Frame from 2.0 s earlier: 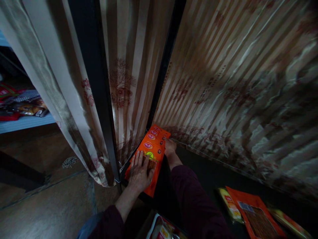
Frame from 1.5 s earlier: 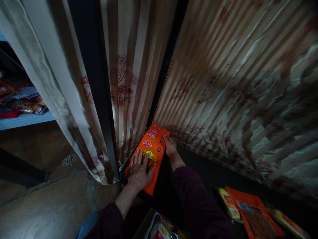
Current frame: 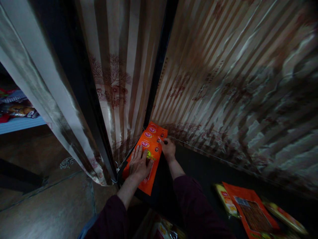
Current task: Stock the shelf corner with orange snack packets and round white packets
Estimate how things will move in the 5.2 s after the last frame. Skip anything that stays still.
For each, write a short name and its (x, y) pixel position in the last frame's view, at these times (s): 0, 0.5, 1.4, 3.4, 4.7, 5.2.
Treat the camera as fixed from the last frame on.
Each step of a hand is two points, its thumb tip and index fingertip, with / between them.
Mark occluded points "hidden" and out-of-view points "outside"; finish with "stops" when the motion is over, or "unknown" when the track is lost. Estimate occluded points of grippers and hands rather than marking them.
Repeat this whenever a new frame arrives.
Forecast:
orange snack packet: (144, 163) (143, 163) (141, 163) (140, 171) stops
left hand: (151, 160)/(147, 149) (151, 160)/(147, 150) (147, 162)/(145, 151) outside outside outside
right hand: (159, 140)/(162, 141) (163, 141)/(166, 138) (154, 151)/(159, 147) outside outside outside

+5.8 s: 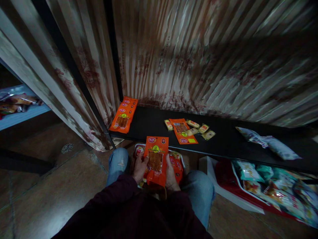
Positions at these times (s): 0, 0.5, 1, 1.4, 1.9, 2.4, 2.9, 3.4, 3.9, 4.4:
orange snack packet: (156, 161) (153, 155) (144, 151) (142, 152) (140, 152) (141, 149) (145, 149) (148, 150) (148, 150) (143, 144)
left hand: (149, 155)/(148, 152) (149, 154)/(149, 150) (140, 148)/(148, 146) (133, 144)/(147, 144) (131, 144)/(144, 145) (138, 148)/(145, 147) (145, 150)/(145, 145) (147, 152)/(145, 143) (144, 152)/(142, 142) (137, 144)/(134, 135)
right hand: (164, 153)/(152, 151) (162, 148)/(152, 148) (149, 152)/(149, 145) (149, 153)/(148, 148) (145, 159)/(147, 149) (137, 163)/(143, 151) (142, 159)/(143, 151) (149, 157)/(148, 154) (153, 156)/(153, 154) (147, 149)/(145, 148)

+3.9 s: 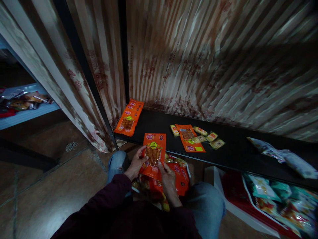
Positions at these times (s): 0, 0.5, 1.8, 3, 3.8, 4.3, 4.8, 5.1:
orange snack packet: (153, 155) (148, 149) (131, 127) (130, 124) stops
left hand: (149, 158)/(146, 146) (142, 148)/(139, 139) (124, 126)/(126, 121) (122, 124)/(125, 120) (128, 123)/(128, 120) (129, 124)/(127, 120) (132, 126)/(134, 122) (142, 138)/(146, 136)
right hand: (158, 162)/(158, 160) (152, 155)/(149, 153) (134, 132)/(132, 132) (133, 129)/(135, 125) (133, 129)/(136, 123) (133, 129)/(134, 124) (139, 137)/(138, 132) (144, 146)/(141, 140)

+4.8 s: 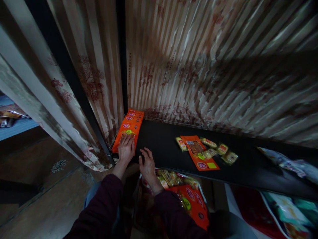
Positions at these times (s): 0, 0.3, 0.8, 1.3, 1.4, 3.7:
orange snack packet: (185, 205) (185, 205) (185, 205) (181, 212) (181, 213) (186, 210)
left hand: (133, 143)/(135, 138) (146, 159)/(150, 155) (164, 196)/(171, 188) (175, 227)/(171, 197) (176, 227)/(170, 197) (169, 199)/(168, 190)
right hand: (142, 157)/(140, 150) (149, 168)/(145, 160) (170, 195)/(163, 186) (181, 212)/(186, 201) (183, 212)/(189, 200) (198, 202)/(194, 196)

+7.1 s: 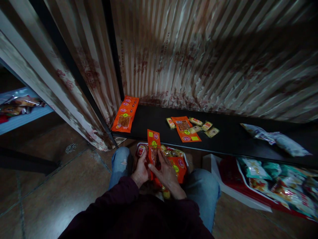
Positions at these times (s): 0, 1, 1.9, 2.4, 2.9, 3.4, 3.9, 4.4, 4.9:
orange snack packet: (154, 153) (156, 149) (139, 137) (134, 129) (129, 123) (126, 121) stops
left hand: (147, 149)/(156, 151) (150, 152)/(147, 144) (132, 138)/(133, 133) (127, 129)/(127, 125) (122, 123)/(121, 117) (118, 121)/(119, 116) (117, 121)/(118, 116) (125, 120)/(122, 116) (126, 120)/(123, 115)
right hand: (149, 165)/(156, 150) (161, 154)/(158, 151) (142, 140)/(141, 140) (136, 133)/(136, 133) (132, 126)/(132, 128) (129, 125)/(130, 126) (129, 124)/(129, 125) (130, 124)/(134, 120) (131, 123)/(133, 118)

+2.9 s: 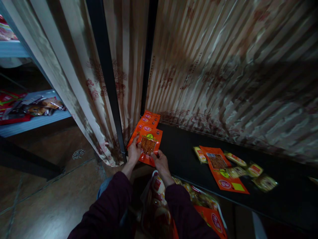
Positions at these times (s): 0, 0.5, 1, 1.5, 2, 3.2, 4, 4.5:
orange snack packet: (148, 145) (144, 141) stops
orange snack packet: (205, 224) (205, 224) (205, 224) (205, 224) (205, 224) (205, 224) (194, 225) (193, 225)
left hand: (140, 143)/(139, 136) (135, 140)/(137, 134) (134, 140)/(136, 134) (143, 141)/(140, 134) (144, 140)/(141, 133) (146, 142)/(146, 136) outside/(194, 217) unknown
right hand: (152, 152)/(151, 153) (148, 148)/(148, 149) (147, 147)/(147, 147) (148, 146)/(152, 141) (149, 145)/(152, 139) (156, 162)/(156, 154) (206, 226)/(203, 217) (219, 227)/(220, 215)

